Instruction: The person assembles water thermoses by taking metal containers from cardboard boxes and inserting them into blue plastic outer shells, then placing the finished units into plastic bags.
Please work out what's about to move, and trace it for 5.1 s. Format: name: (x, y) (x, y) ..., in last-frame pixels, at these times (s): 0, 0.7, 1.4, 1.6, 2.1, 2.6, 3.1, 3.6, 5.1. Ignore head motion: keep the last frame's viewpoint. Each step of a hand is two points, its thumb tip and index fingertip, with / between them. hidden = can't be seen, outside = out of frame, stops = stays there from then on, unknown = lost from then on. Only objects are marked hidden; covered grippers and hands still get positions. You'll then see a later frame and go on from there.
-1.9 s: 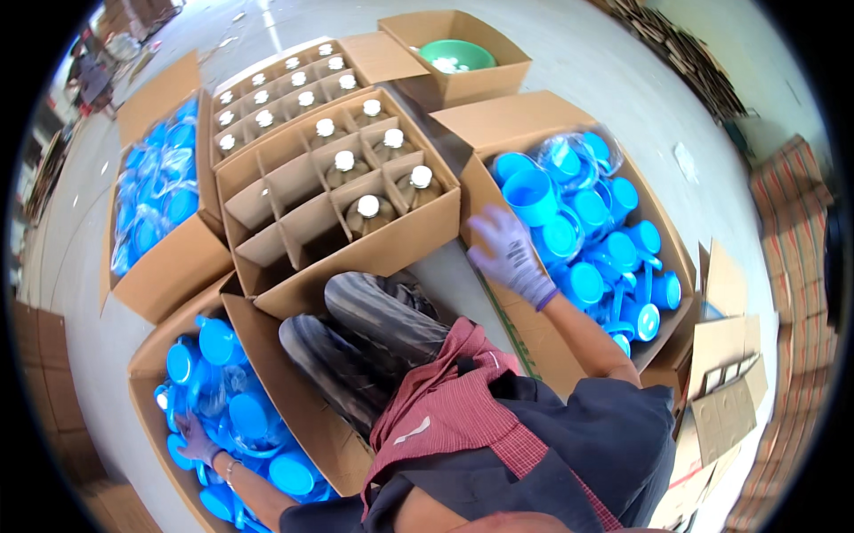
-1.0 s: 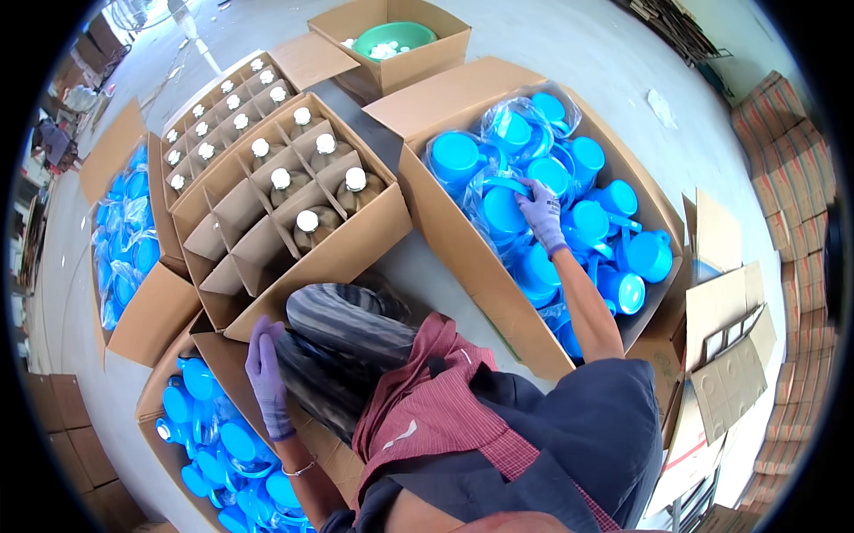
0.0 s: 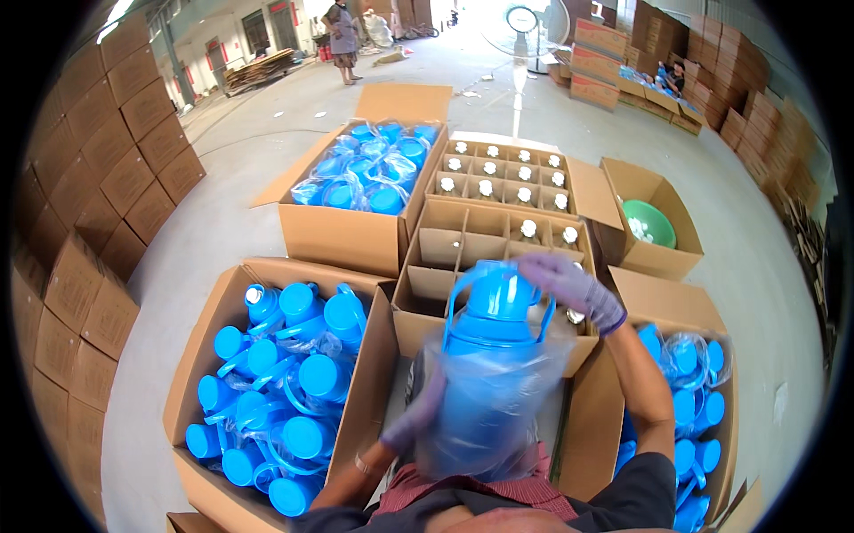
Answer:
blue thermos shell body with handles: (483, 400) (437, 382) (444, 378) (448, 385) (470, 398) (481, 389) (470, 391) (478, 387) (464, 392)
blue thermos shoulder piece with spout: (491, 333) (439, 311) (445, 312) (445, 316) (469, 316) (483, 314) (468, 316) (482, 313) (465, 290)
blue thermos cup lid: (502, 290) (430, 251) (252, 297) stops
clear plastic bag: (487, 406) (427, 387) (437, 404) (443, 419) (469, 448) (476, 443) stops
left hand: (445, 388)/(452, 369) (411, 244)/(403, 227) (296, 272)/(294, 270) (416, 285)/(430, 275) (459, 298)/(472, 280) (479, 294)/(473, 295) (445, 285)/(452, 284) (449, 283)/(456, 282) (466, 293)/(453, 292)
right hand: (519, 271)/(510, 272) (450, 237)/(442, 214) (466, 299)/(475, 272) (456, 299)/(466, 271) (503, 376)/(489, 378) (500, 290)/(494, 277) (493, 287)/(490, 269) (502, 287)/(504, 269) (510, 320)/(521, 297)

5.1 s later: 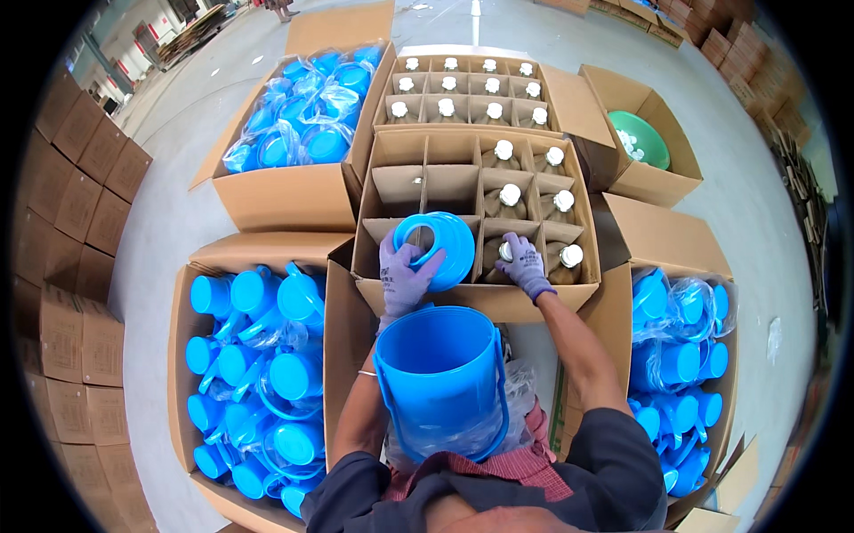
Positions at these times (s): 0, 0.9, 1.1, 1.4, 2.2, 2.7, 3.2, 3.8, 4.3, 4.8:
blue thermos shell body with handles: (442, 380) (442, 380) (442, 380) (442, 380) (442, 380) (442, 380) (442, 380) (458, 375) (459, 375) (486, 380)
blue thermos shoulder piece with spout: (434, 251) (427, 134) (493, 113) (516, 146) (495, 151) (419, 42) (431, 224) (444, 286) (447, 290) (531, 308)
silver thermos liner with white stopper: (504, 261) (509, 178) (503, 190) (501, 191) (491, 202) (444, 180) (447, 290) (443, 241) (444, 247) (555, 250)
left hand: (436, 254)/(420, 255) (390, 139)/(378, 125) (465, 104)/(425, 72) (522, 155)/(492, 93) (488, 203)/(447, 125) (398, 103)/(364, 64) (423, 283)/(392, 233) (397, 261)/(428, 256) (420, 285)/(421, 281) (442, 358)/(457, 361)
right hand: (495, 265)/(504, 237) (511, 144)/(553, 93) (548, 131)/(558, 104) (561, 136)/(561, 112) (543, 142)/(533, 123) (491, 29)/(451, 24) (476, 223)/(460, 234) (453, 260)/(459, 236) (451, 266)/(427, 247) (557, 282)/(542, 250)

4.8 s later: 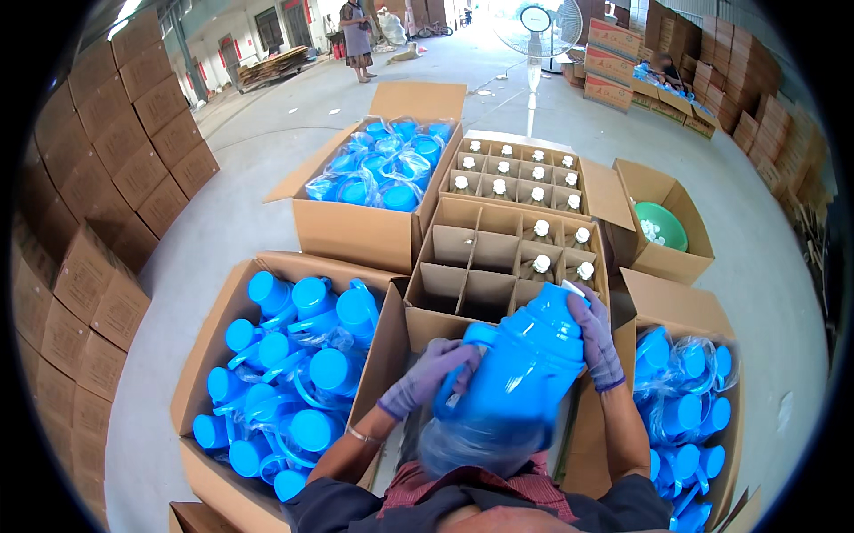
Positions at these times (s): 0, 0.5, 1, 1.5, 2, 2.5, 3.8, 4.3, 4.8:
blue thermos shell body with handles: (504, 397) (510, 400) (506, 399) (509, 389) (490, 415) (496, 407) (463, 426) (483, 374) (473, 389)
blue thermos shoulder piece with spout: (550, 324) (543, 334) (541, 329) (532, 331) (524, 338) (516, 336) hidden hidden hidden
silver thermos liner with white stopper: (572, 289) (566, 297) (564, 290) (554, 293) (545, 295) (528, 293) hidden hidden hidden
clear plastic bag: (478, 446) (478, 454) (486, 453) (487, 447) (474, 466) (482, 463) (451, 412) (476, 375) (474, 395)
left hand: (477, 352)/(487, 362) (524, 429)/(529, 422) (504, 413)/(512, 413) (516, 412)/(512, 406) (474, 414)/(485, 417) (485, 431)/(494, 416) (438, 347)/(448, 326) (394, 354)/(401, 343) (388, 361)/(395, 351)
right hand: (569, 297)/(562, 284) (554, 312)/(551, 282) (547, 307)/(539, 279) (530, 302)/(525, 282) (524, 314)/(513, 283) (503, 316)/(500, 288) (403, 339)/(407, 320) (578, 386)/(566, 371) (559, 385)/(555, 365)

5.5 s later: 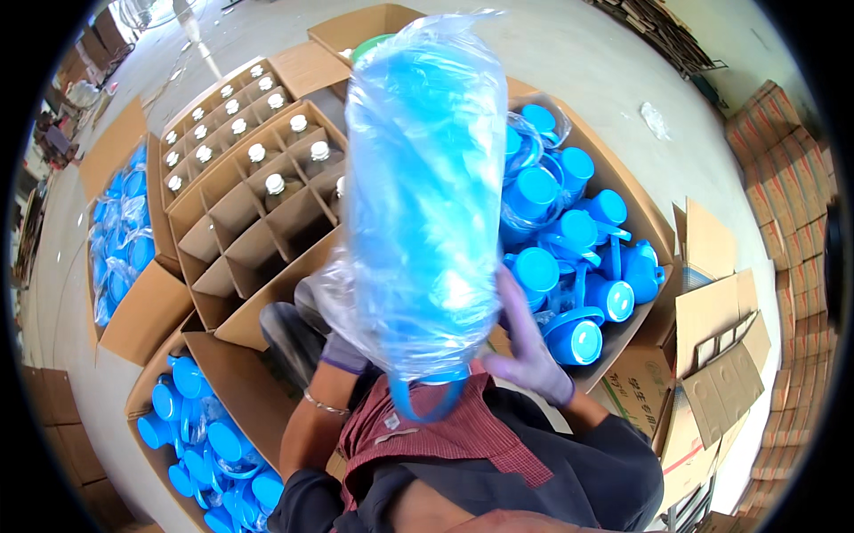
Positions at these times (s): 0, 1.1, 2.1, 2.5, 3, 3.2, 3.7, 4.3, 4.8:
blue thermos shell body with handles: (427, 213) (489, 240) (489, 240) (489, 240) (489, 240) (489, 240) (489, 240) hidden hidden
blue thermos shoulder piece with spout: (430, 366) (495, 233) (495, 233) (495, 233) (495, 233) (495, 233) (495, 233) hidden hidden
clear plastic bag: (422, 200) (480, 233) (480, 233) (480, 233) (480, 233) (480, 233) (480, 233) hidden hidden
blue thermos shell body with handles: (518, 217) (518, 217) (525, 212) (530, 202) (404, 212) (345, 315) (333, 348) (331, 343) (323, 341)
blue thermos shoulder piece with spout: hidden hidden hidden hidden hidden (307, 253) (281, 289) (273, 267) (269, 258)
blue thermos cup lid: (532, 192) (532, 192) (534, 198) (539, 177) (399, 192) (274, 218) (234, 247) (462, 169) (500, 227)
clear plastic bag: (520, 220) (520, 220) (524, 191) (528, 188) (439, 188) (289, 298) (323, 359) (331, 365) (328, 372)
left hand: (338, 280)/(369, 266) (501, 257)/(520, 261) (380, 313)/(394, 302) (378, 314)/(392, 302) (286, 222)/(290, 190) (270, 323)/(271, 301) (218, 319)/(234, 304) (239, 251)/(248, 239) (234, 234)/(258, 213)
right hand: (476, 364)/(499, 272) (528, 154)/(527, 137) (548, 169)/(552, 170) (559, 160)/(559, 145) outside (247, 195)/(240, 154) (251, 254)/(237, 230) (467, 176)/(499, 156) (400, 206)/(400, 181)

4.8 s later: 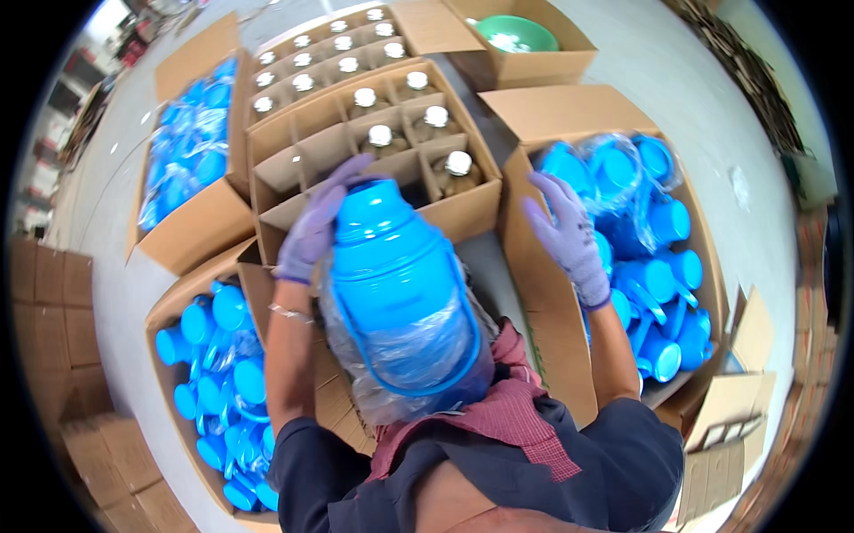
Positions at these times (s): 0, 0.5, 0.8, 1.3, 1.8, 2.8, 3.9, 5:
blue thermos shell body with handles: (411, 326) (392, 329) (400, 310) (392, 307) (398, 278) stops
blue thermos shoulder piece with spout: (378, 224) (345, 233) (379, 217) (371, 217) (373, 209) (385, 196) (419, 38) (416, 64)
silver thermos liner with white stopper: (456, 173) (456, 173) (456, 173) (456, 173) (456, 173) (453, 170) (426, 103) (420, 111)
left hand: (344, 186)/(372, 168) (310, 224)/(338, 187) (359, 195)/(370, 193) (315, 194)/(343, 190) (324, 199)/(323, 169) (357, 178)/(359, 141) (423, 46)/(379, 0) (415, 121)/(363, 42)
right hand: (527, 211)/(532, 185) (442, 299)/(422, 265) (391, 187)/(384, 161) (380, 185)/(377, 150) (394, 170)/(397, 144) (453, 171)/(452, 141) (488, 45)/(480, 30) (454, 48)/(448, 30)

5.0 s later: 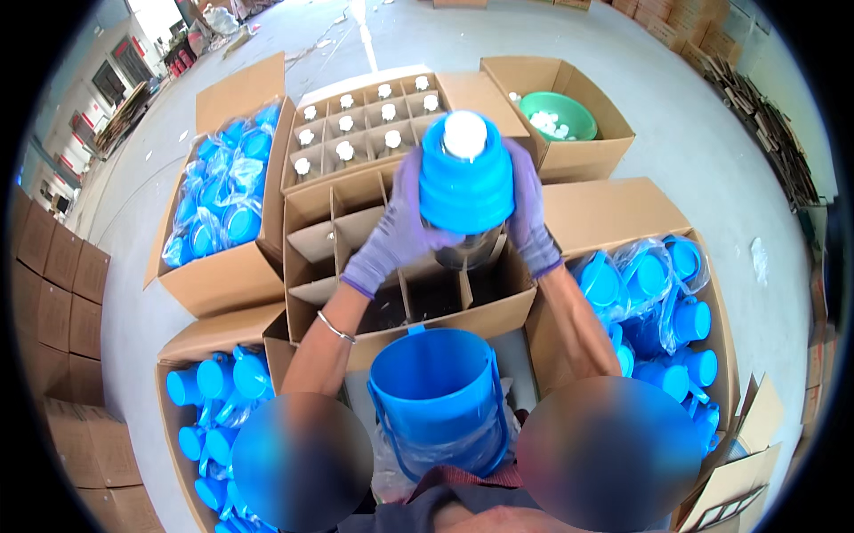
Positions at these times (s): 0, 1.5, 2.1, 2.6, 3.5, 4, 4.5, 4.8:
blue thermos shell body with handles: (438, 404) (427, 426) (428, 435) (440, 442) (457, 511) (444, 502) (448, 494) (437, 504)
blue thermos shoulder piece with spout: (466, 177) (418, 331) (418, 340) (432, 344) (496, 402) (489, 402) (484, 392) (471, 404)
silver thermos liner with white stopper: (467, 235) (412, 282) (412, 296) (425, 299) (526, 342) (510, 341) (503, 327) (493, 337)
clear plastic bag: (438, 456) (438, 456) (429, 468) (435, 471) (452, 506) (440, 498) (443, 497) (447, 504)
left hand: (458, 239)/(412, 145) (354, 331)/(380, 317) (403, 346)/(384, 318) (411, 352)/(392, 339) (439, 496)/(464, 487) (467, 504)/(482, 492) (479, 488)/(483, 479) (430, 485)/(444, 475)
right hand: (506, 161)/(500, 137) (460, 351)/(470, 300) (429, 309)/(392, 294) (456, 291)/(398, 306) (494, 385)/(479, 311) (491, 389)/(477, 329) (470, 374)/(458, 322) (448, 378)/(437, 337)

